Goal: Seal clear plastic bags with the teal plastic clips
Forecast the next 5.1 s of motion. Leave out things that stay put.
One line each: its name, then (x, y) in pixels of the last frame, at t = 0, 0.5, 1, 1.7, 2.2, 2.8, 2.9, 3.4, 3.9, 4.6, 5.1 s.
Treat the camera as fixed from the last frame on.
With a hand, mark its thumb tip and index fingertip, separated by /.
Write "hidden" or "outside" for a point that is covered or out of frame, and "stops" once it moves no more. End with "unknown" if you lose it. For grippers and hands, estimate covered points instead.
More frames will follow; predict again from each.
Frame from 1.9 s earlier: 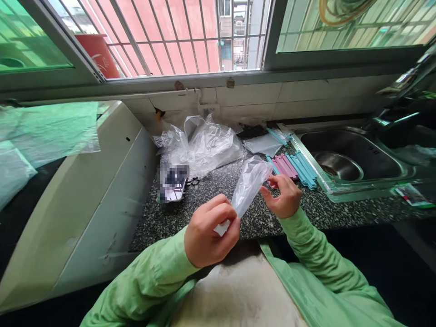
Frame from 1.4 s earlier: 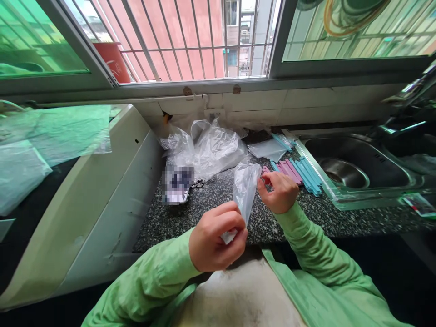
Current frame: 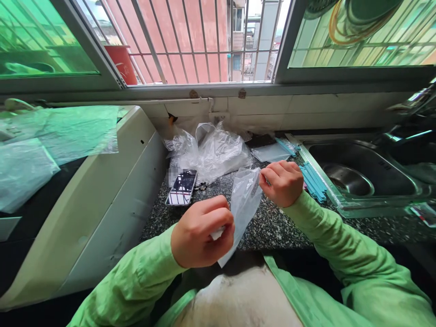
clear plastic bag: (242, 204) (250, 219) (232, 202) (242, 191) (240, 199) (246, 213) (247, 215) (250, 224) (255, 226) (255, 227) (244, 222)
left hand: (231, 224)/(232, 234) (203, 210)/(203, 218) (204, 207)/(204, 214) (208, 215)/(208, 218) (203, 192)/(200, 200) (220, 187)/(215, 191) (219, 190)/(215, 194) (218, 200)/(213, 198) (253, 190)/(253, 184) (252, 190)/(252, 182) (223, 269)/(229, 250)
right hand: (263, 174)/(262, 177) (281, 174)/(283, 178) (268, 172)/(270, 177) (267, 168)/(273, 175) (291, 160)/(285, 170) (277, 201)/(278, 204) (276, 203)/(277, 207) (281, 208)/(282, 212) (287, 218)/(290, 224) (293, 225)/(295, 231) (286, 226)/(288, 234)

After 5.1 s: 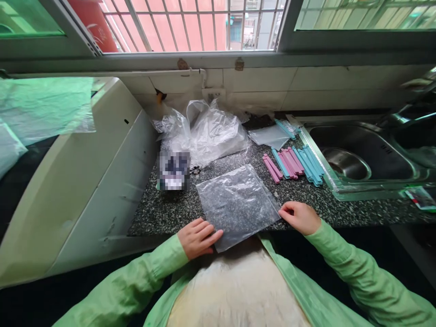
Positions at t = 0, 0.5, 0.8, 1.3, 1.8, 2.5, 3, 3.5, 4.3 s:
clear plastic bag: (238, 205) (237, 195) (237, 193) (238, 190) (234, 184) (227, 182) (226, 184) (225, 182) (225, 180)
left hand: (216, 249)/(222, 231) (219, 222)/(221, 221) (224, 217)/(227, 216) (215, 211)/(221, 210) (204, 204)/(204, 198) (204, 203)/(203, 194) (205, 202)/(207, 200) (206, 199)/(205, 193) (214, 198)/(214, 195)
right hand: (279, 209)/(282, 216) (280, 199)/(283, 203) (266, 209)/(268, 198) (271, 201)/(268, 202) (268, 192)/(266, 193) (251, 193)/(252, 196) (249, 195)/(249, 199) (248, 194)/(248, 197) (242, 195)/(243, 197)

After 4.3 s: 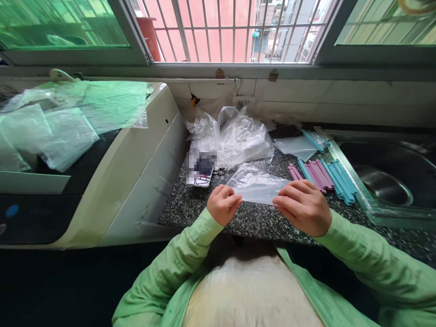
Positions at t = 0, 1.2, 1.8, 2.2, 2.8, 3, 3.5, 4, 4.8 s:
left hand: (242, 200)/(242, 197) (247, 196)/(253, 193) (247, 201)/(251, 199) (241, 193)/(243, 194) (240, 180)/(242, 181) (244, 184)/(244, 182) (246, 186)/(246, 188) (247, 187)/(247, 187) (245, 186)/(244, 191)
right hand: (275, 201)/(275, 203) (276, 193)/(274, 195) (265, 195)/(266, 198) (267, 189)/(267, 191) (268, 178)/(267, 181) (265, 181)/(266, 184) (264, 185)/(266, 188) (267, 183)/(269, 187) (270, 184)/(272, 185)

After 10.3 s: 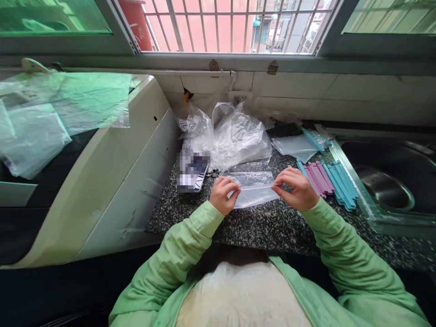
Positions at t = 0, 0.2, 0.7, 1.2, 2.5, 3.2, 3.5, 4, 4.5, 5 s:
clear plastic bag: (253, 189) (254, 189) (254, 190) (253, 191) (251, 192) (249, 194) (249, 194) (248, 196) (247, 196) (244, 195)
left hand: (240, 190)/(239, 192) (243, 191)/(242, 188) (243, 189)/(243, 192) (247, 190)/(247, 193) (245, 190)/(245, 193) (247, 191)/(248, 193) stops
right hand: (273, 185)/(276, 188) (272, 185)/(276, 188) (271, 186)/(275, 189) (271, 187)/(274, 190) (269, 189)/(272, 192) (266, 190)/(268, 193) (267, 189)/(267, 192) (266, 190)/(266, 193) (264, 190)/(265, 193) (262, 192)/(263, 191)

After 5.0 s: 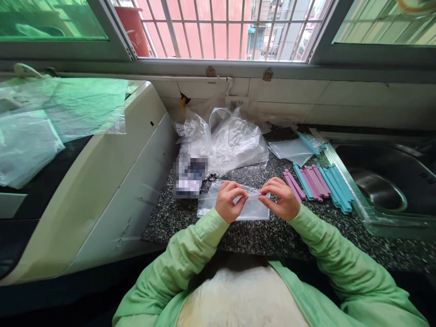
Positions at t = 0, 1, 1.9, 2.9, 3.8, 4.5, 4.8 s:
clear plastic bag: (242, 201) (240, 202) (241, 194) (247, 206) (244, 211) (245, 216) (246, 219)
left hand: (248, 195)/(247, 197) (250, 190)/(249, 192) (225, 188)/(223, 191) (222, 174)/(220, 176) (222, 182)/(221, 184) (208, 202)/(211, 202) (211, 232)/(215, 231)
right hand: (259, 197)/(260, 196) (261, 197)/(262, 201) (277, 191)/(279, 193) (275, 177)/(272, 176) (246, 196)/(240, 191) (279, 184)/(275, 185) (284, 211)/(279, 211)

